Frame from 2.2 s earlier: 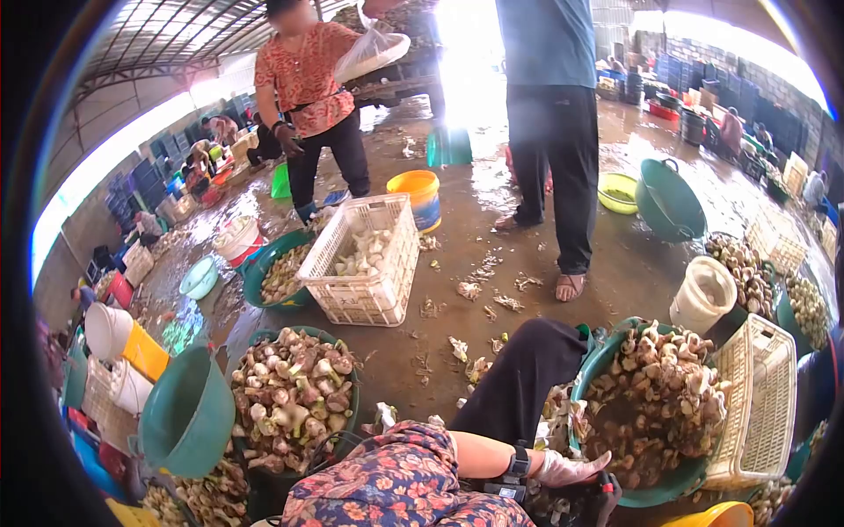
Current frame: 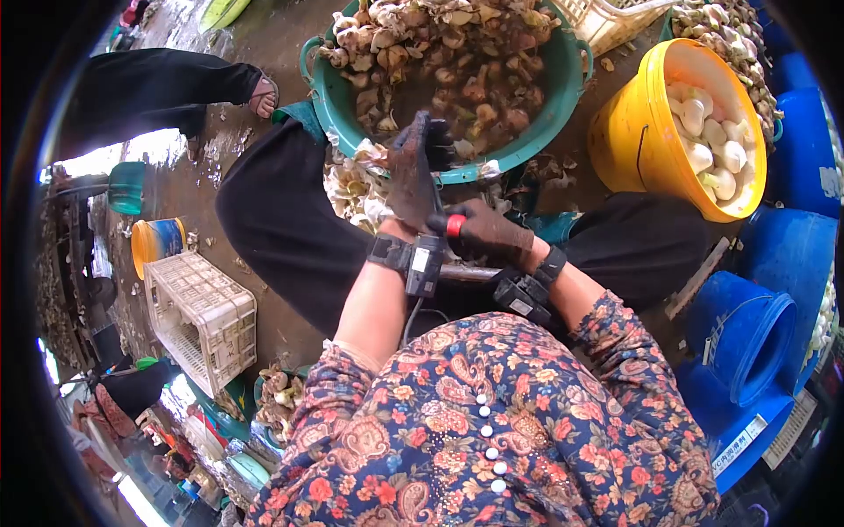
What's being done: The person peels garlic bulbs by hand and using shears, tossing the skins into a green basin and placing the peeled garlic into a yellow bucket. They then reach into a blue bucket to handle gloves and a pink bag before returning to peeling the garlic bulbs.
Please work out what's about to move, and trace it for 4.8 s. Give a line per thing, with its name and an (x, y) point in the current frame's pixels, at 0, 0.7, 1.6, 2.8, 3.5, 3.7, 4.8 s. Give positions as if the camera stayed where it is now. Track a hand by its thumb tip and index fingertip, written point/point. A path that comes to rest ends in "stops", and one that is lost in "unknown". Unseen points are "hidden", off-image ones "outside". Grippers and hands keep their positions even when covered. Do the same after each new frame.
garlic bulb: hidden hidden (479, 158) (466, 153) (436, 161) (433, 173) (497, 199)
left hand: (425, 123)/(440, 121) (462, 116)/(456, 119) (494, 177)/(492, 149) (470, 167)/(453, 127) (422, 177)/(432, 161) (429, 171)/(439, 166) (431, 142)/(422, 140)
right hand: (434, 222)/(438, 242) (462, 183)/(456, 187) (490, 147)/(491, 160) (490, 151)/(469, 166) (464, 194)/(448, 156) (459, 198)/(451, 174) (492, 139)/(489, 158)

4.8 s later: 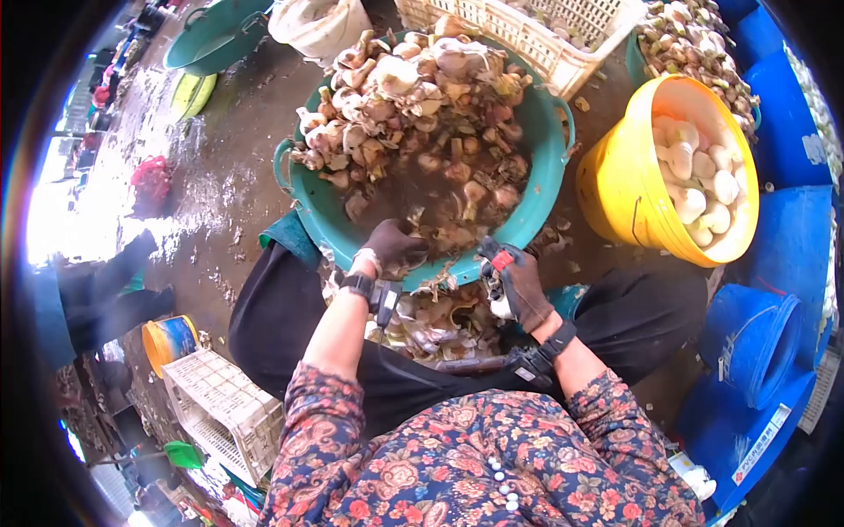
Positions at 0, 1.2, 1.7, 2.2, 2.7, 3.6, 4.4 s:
garlic bulb: (501, 306) (505, 336) (503, 328) (500, 319) (497, 328) (611, 6) hidden
garlic bulb: hidden (468, 290) (455, 288) (470, 283) (479, 272) outside hidden
left hand: (425, 246)/(415, 241) (456, 304)/(460, 281) (440, 304)/(442, 286) (452, 326)/(453, 316) (447, 285)/(436, 263) (439, 191)/(436, 186) (473, 184)/(467, 180)
right hand: (486, 246)/(486, 263) (479, 304)/(463, 277) (469, 305)/(463, 271) (495, 258)/(489, 267) (505, 252)/(486, 276) outside (763, 319)/(757, 305)

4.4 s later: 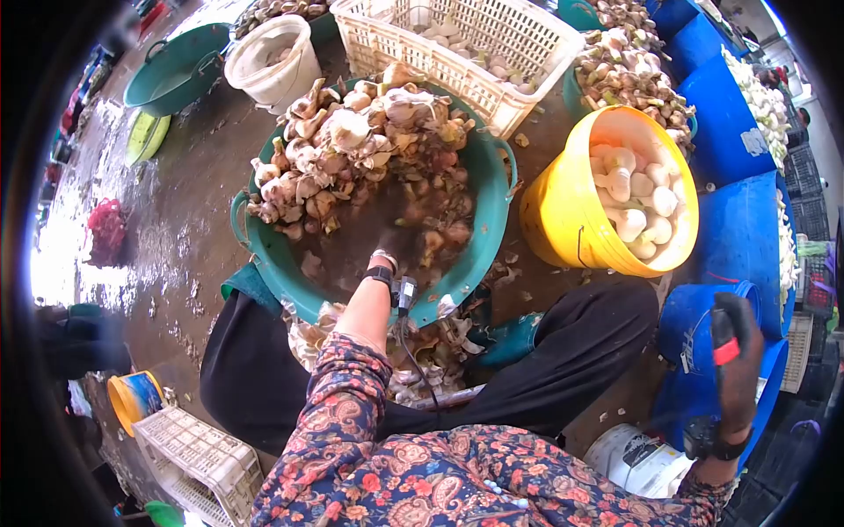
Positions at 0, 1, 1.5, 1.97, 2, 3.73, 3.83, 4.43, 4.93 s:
garlic bulb: hidden (417, 308) (434, 313) (417, 315) (417, 316) (645, 195) stops
left hand: (422, 229)/(416, 225) (447, 342)/(432, 311) (448, 332)/(424, 295) (407, 327)/(411, 310) (407, 332)/(408, 312) (421, 242)/(412, 238) (422, 226)/(414, 222) (451, 326)/(434, 290) (451, 333)/(428, 294)
right hand: (709, 314)/(703, 302) (427, 305)/(432, 307) (462, 310)/(441, 321) (446, 339)/(427, 310) (447, 343)/(425, 305) (541, 226)/(488, 238) (518, 227)/(474, 243) (444, 295)/(450, 298) (460, 289)/(437, 302)

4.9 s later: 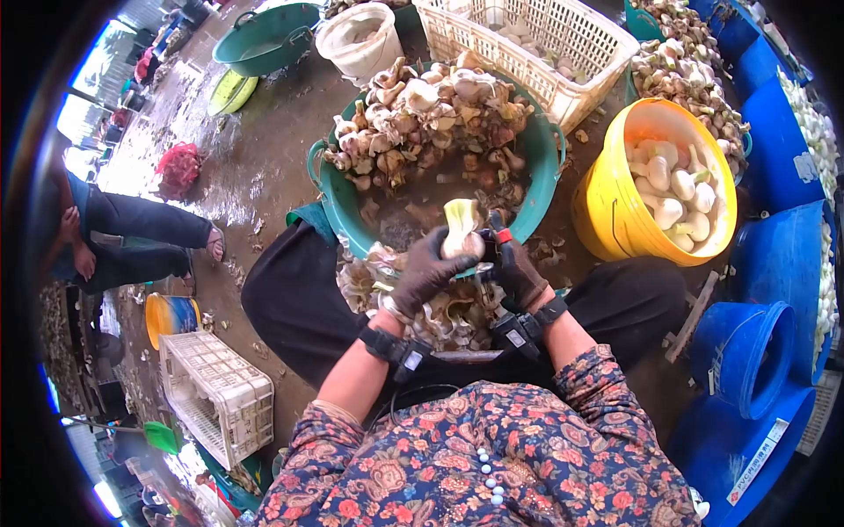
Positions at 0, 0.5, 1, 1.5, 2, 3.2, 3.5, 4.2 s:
garlic bulb: (462, 238) (477, 264) (467, 261) (432, 258) (453, 265) (494, 230) (472, 251) (478, 258)
left hand: (477, 263)/(465, 233) (458, 267)/(460, 259) (447, 261)/(448, 249) (414, 243)/(432, 243) (412, 260)/(412, 229) (451, 309)/(447, 301) (452, 261)/(450, 252) (457, 251)/(458, 248)
right hand: (492, 227)/(471, 239) (469, 249)/(467, 260) (467, 251)/(464, 258) (455, 279)/(444, 245) (488, 232)/(459, 233) (501, 214)/(496, 218) (478, 225)/(477, 226) (483, 226)/(478, 229)

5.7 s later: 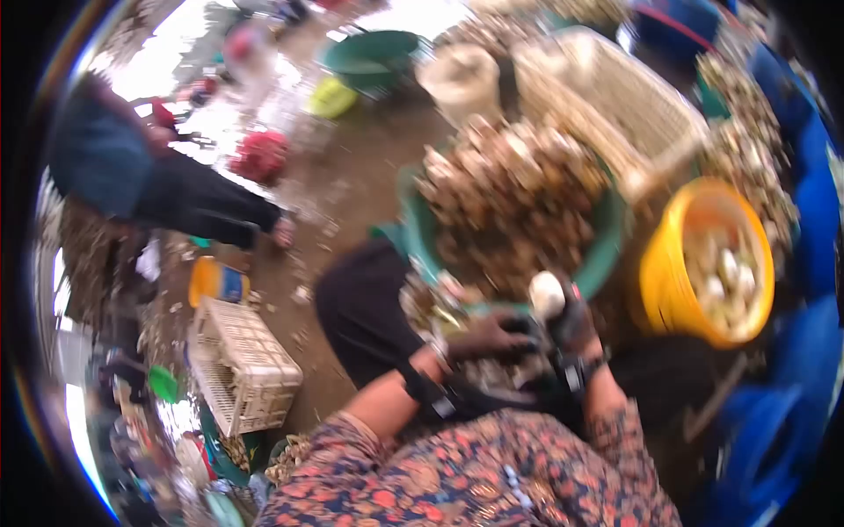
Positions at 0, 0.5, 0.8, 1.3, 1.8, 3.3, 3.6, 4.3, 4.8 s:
garlic bulb: (546, 294) (714, 253) (714, 253) hidden hidden hidden hidden hidden hidden
garlic bulb: hidden hidden hidden (545, 282) (533, 302) (526, 303) (504, 292) (550, 288) (719, 259)
left hand: (529, 338)/(532, 332) (493, 271)/(493, 254) (509, 296)/(509, 288) (550, 287)/(547, 281) (518, 323)/(519, 285) (512, 299)/(514, 294) (498, 294)/(503, 284) (486, 332)/(472, 325) (568, 276)/(563, 265)
right hand: (563, 285)/(548, 279) (608, 258)/(569, 260) (593, 261)/(575, 271) (561, 272)/(563, 271) (524, 311)/(512, 298) (525, 302)/(520, 292) (523, 311)/(514, 284) (576, 272)/(562, 269) (619, 258)/(588, 262)

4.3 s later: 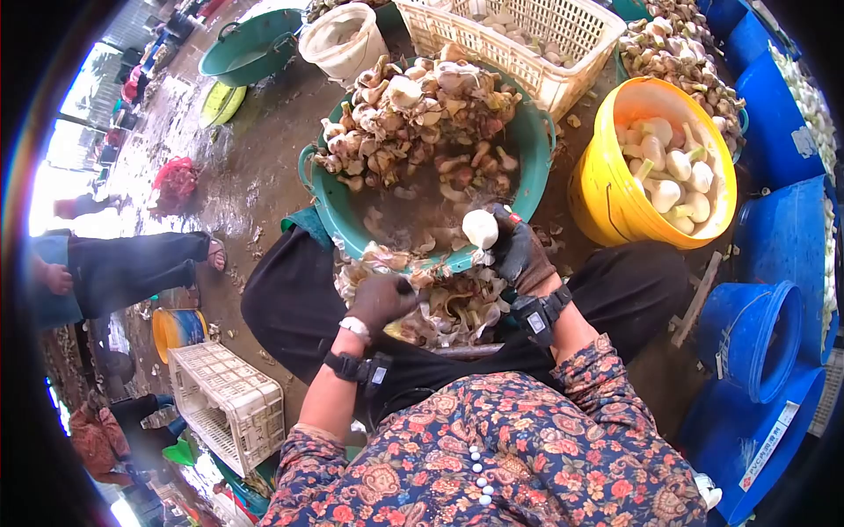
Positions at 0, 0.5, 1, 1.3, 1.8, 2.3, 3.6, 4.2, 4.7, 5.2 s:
garlic bulb: (480, 228) (669, 157) hidden hidden hidden hidden hidden hidden hidden hidden
garlic bulb: hidden hidden (463, 226) (454, 251) (443, 253) (449, 236) (435, 253) (440, 242) (454, 226) (501, 199)
left hand: (424, 295)/(408, 291) (501, 207)/(493, 196) (477, 238)/(477, 221) (459, 273)/(450, 233) (455, 276)/(443, 237) (457, 262)/(448, 231) (419, 240)/(427, 242) (442, 230)/(438, 258) (391, 230)/(390, 208) (415, 272)/(416, 262)
right hand: (503, 204)/(487, 204) (549, 177)/(515, 189) (480, 225)/(489, 231) (467, 239)/(468, 248) (459, 240)/(466, 251) (470, 225)/(451, 243) (444, 260)/(446, 245) (453, 251)/(454, 239) (488, 212)/(477, 226) (529, 188)/(520, 201)

